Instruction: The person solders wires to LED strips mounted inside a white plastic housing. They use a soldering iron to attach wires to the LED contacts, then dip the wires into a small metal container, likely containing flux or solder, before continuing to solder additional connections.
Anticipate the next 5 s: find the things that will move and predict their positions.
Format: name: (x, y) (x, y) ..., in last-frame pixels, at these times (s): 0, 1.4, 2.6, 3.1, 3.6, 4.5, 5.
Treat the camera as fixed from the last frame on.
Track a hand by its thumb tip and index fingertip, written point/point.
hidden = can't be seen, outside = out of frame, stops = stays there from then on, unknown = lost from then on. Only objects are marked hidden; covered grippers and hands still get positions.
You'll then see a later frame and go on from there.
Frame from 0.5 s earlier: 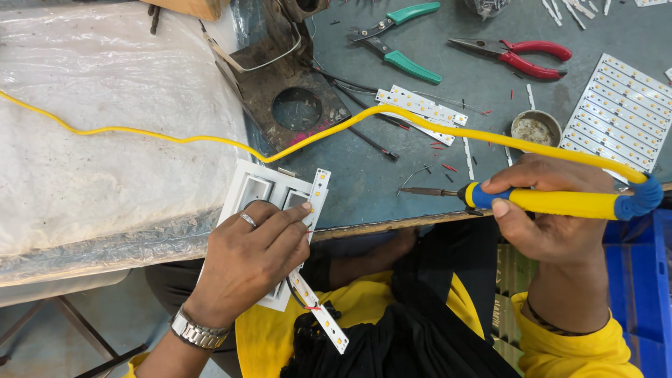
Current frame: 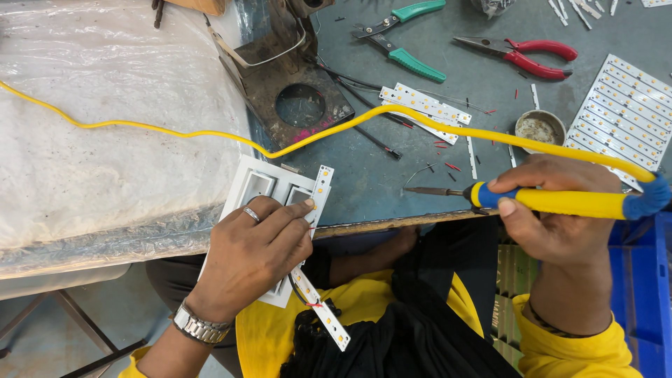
yellow and blue soldering iron: (541, 201) (504, 193) (469, 234) (466, 239) (459, 238) (469, 224) (463, 222)
white plastic housing: (266, 228) (281, 227) (268, 223) stops
white LED strip: (317, 203) (303, 195) (313, 199) (318, 199) stops
left hand: (307, 235)/(300, 232) (298, 223)/(289, 224) (304, 221)/(296, 227) (309, 220)/(297, 226) (308, 220)/(297, 229) (313, 224)/(299, 231) (312, 225)/(301, 232)
right hand: (504, 194)/(514, 186) (502, 210)/(490, 178) (438, 237)/(434, 213) (427, 239)/(429, 220) (420, 237)/(423, 219) (437, 226)/(435, 206) (423, 223)/(423, 202)

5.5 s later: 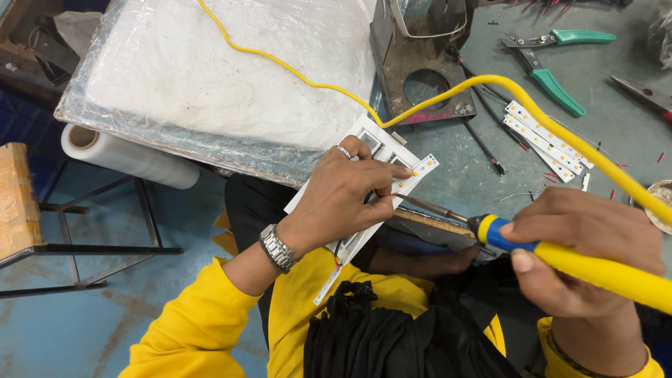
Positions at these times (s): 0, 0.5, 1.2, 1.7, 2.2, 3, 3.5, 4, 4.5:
yellow and blue soldering iron: (554, 253) (562, 249) (559, 241) (560, 241) (559, 239) (587, 238) (622, 247) (612, 248) (634, 252)
left hand: (389, 202)/(376, 202) (388, 202)/(373, 203) (387, 200)/(375, 199) (387, 200)/(374, 200) (388, 196)/(383, 195) (388, 195)/(381, 194) (385, 199)/(401, 186) (384, 200)/(379, 194) (379, 199)/(365, 196)
right hand: (514, 242)/(523, 222) (518, 239)/(528, 219) (520, 232)/(524, 212) (520, 230)/(527, 210) (514, 230)/(520, 210) (554, 229)/(558, 209) (609, 254)/(601, 233) (603, 254)/(583, 228) (634, 249)/(614, 234)

